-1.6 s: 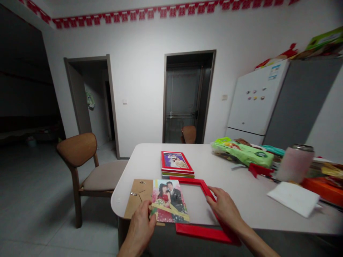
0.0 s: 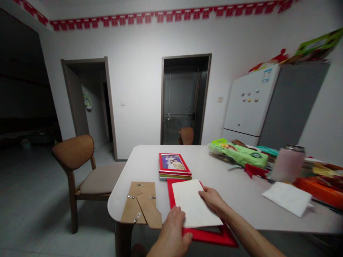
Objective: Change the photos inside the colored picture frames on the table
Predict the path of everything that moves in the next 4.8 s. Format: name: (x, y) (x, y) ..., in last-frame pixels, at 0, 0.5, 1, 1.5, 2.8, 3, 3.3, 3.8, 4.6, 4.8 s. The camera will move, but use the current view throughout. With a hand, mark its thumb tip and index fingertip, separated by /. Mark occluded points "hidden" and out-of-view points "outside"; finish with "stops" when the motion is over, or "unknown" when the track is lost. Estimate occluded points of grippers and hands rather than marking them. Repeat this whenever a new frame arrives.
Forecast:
red picture frame: (196, 210) (196, 210) (196, 210) (196, 210) (194, 207) (194, 208) (190, 209) (186, 207) (183, 209) (183, 209)
brown frame backing board: (141, 203) (141, 203) (140, 199) (184, 207) (193, 206) (193, 206) (189, 207) (185, 204) (177, 206) (180, 208)
left hand: (189, 237)/(184, 213) (192, 248)/(188, 217) (130, 225)/(132, 205) (186, 230)/(181, 209) (193, 243)/(184, 213) (192, 242)/(184, 213) (189, 240)/(182, 213) (186, 240)/(181, 214) (184, 245)/(179, 217) (184, 248)/(178, 215)
right hand: (200, 193)/(194, 191) (197, 194)/(199, 191) (146, 221)/(147, 206) (206, 221)/(196, 209) (202, 199)/(197, 200) (203, 202)/(198, 205) (201, 214)/(193, 210) (191, 223)/(183, 221) unknown

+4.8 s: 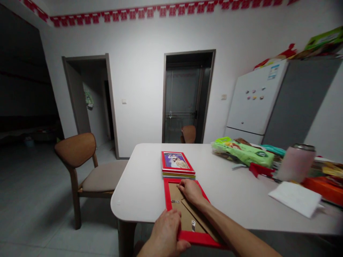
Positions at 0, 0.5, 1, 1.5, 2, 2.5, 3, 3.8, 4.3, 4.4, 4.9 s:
red picture frame: (190, 210) (190, 211) (195, 211) (205, 181) (240, 194) (234, 194) (240, 196) stops
photo of couple in red dress and dark suit: hidden hidden hidden hidden (241, 194) (233, 193) (240, 196) stops
red picture frame: (177, 161) (177, 161) (177, 161) (177, 161) (177, 161) (177, 161) (177, 168) (188, 205) (188, 210) stops
left hand: (190, 249)/(182, 214) (188, 250)/(183, 223) (205, 247)/(203, 226) (210, 196)/(203, 186) (233, 216)/(228, 200) (214, 208)/(206, 194) unknown
right hand: (180, 185)/(180, 189) (181, 183)/(182, 185) (192, 179)/(191, 179) (211, 199)/(201, 192) (254, 191)/(246, 190) (228, 183)/(224, 181) (179, 182)/(176, 178) (204, 200)/(195, 195) (205, 208)/(198, 201) (205, 209)/(199, 202) (198, 201)/(195, 201)

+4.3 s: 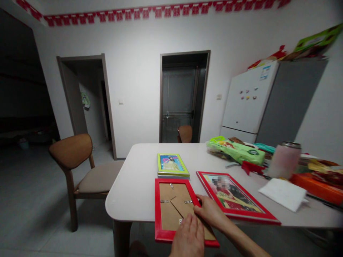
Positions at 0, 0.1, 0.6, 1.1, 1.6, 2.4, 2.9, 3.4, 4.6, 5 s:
red picture frame: (181, 208) (182, 208) (180, 208) (180, 209) (178, 208) (178, 209) (178, 206) (180, 211) (183, 201) (186, 203)
purple wedding photo: hidden hidden hidden hidden hidden hidden hidden hidden (177, 189) (155, 193)
brown frame backing board: (181, 207) (181, 207) (179, 207) (176, 204) (172, 205) (173, 206) (178, 204) (150, 189) (127, 199) (127, 199)
left hand: (204, 239)/(202, 222) (203, 245)/(201, 223) (184, 255)/(180, 219) outside/(179, 226) (183, 256)/(177, 227) outside/(176, 227) (178, 241)/(174, 212) (143, 193)/(140, 183) (198, 214)/(196, 192) (144, 197)/(142, 185)
right hand: (197, 206)/(191, 199) (197, 206)/(192, 200) (191, 199)/(188, 200) (184, 227)/(178, 227) (171, 204)/(167, 205) (170, 191)/(168, 187) (184, 210)/(180, 201) (159, 198)/(157, 190) (191, 185)/(193, 173) (198, 193)/(197, 184)

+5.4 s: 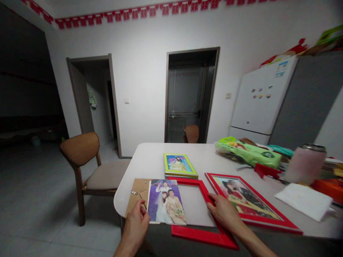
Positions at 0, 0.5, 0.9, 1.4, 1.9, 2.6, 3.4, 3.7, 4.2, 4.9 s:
purple wedding photo: (166, 202) (167, 202) (168, 178) (202, 202) (196, 203) (194, 204) (201, 191) hidden hidden hidden
brown frame backing board: (139, 197) (139, 197) (139, 197) (139, 197) (139, 197) (145, 199) (186, 204) (198, 205) (200, 203) (203, 205)
left hand: (147, 212)/(148, 203) (158, 220)/(162, 203) (164, 195)/(166, 183) (179, 212)/(176, 195) (187, 233)/(183, 210) (150, 230)/(151, 203) (184, 230)/(181, 210) (189, 227)/(188, 220) (198, 241)/(191, 216) (196, 239)/(189, 215)
right hand: (210, 201)/(207, 197) (183, 198)/(181, 190) (178, 180)/(174, 180) (209, 192)/(201, 184) unknown

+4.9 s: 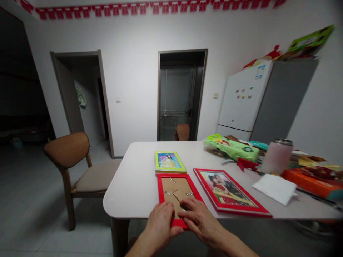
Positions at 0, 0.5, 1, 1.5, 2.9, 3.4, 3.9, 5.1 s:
red picture frame: (181, 200) (181, 199) (179, 201) (179, 202) (229, 182) (229, 185) (227, 187) (227, 187)
lime green picture frame: (169, 161) (169, 161) (169, 161) (169, 161) (169, 161) (169, 161) (171, 168) (180, 199)
left hand: (182, 230)/(176, 209) (181, 232)/(174, 206) (180, 234)/(176, 210) (179, 237)/(171, 206) (223, 205)/(220, 189) (183, 191)/(178, 180) unknown
right hand: (185, 217)/(178, 217) (174, 199)/(168, 195) (171, 198)/(162, 197) (172, 179)/(173, 181) (244, 180)/(234, 176) (199, 175)/(194, 170) (168, 178)/(165, 174) (196, 205)/(190, 195)

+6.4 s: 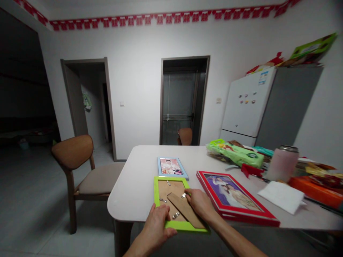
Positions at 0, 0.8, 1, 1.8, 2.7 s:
brown frame backing board: (177, 202) (174, 201) (175, 204) (176, 201) (140, 201)
left hand: (176, 234)/(171, 221) (177, 235)/(174, 215) (178, 240)/(174, 215) (177, 234)/(173, 211) (128, 199)/(129, 192)
right hand: (188, 195)/(185, 194) (166, 191)/(166, 194) (170, 185)/(170, 187) (182, 207)/(179, 201) (187, 201)/(185, 194)

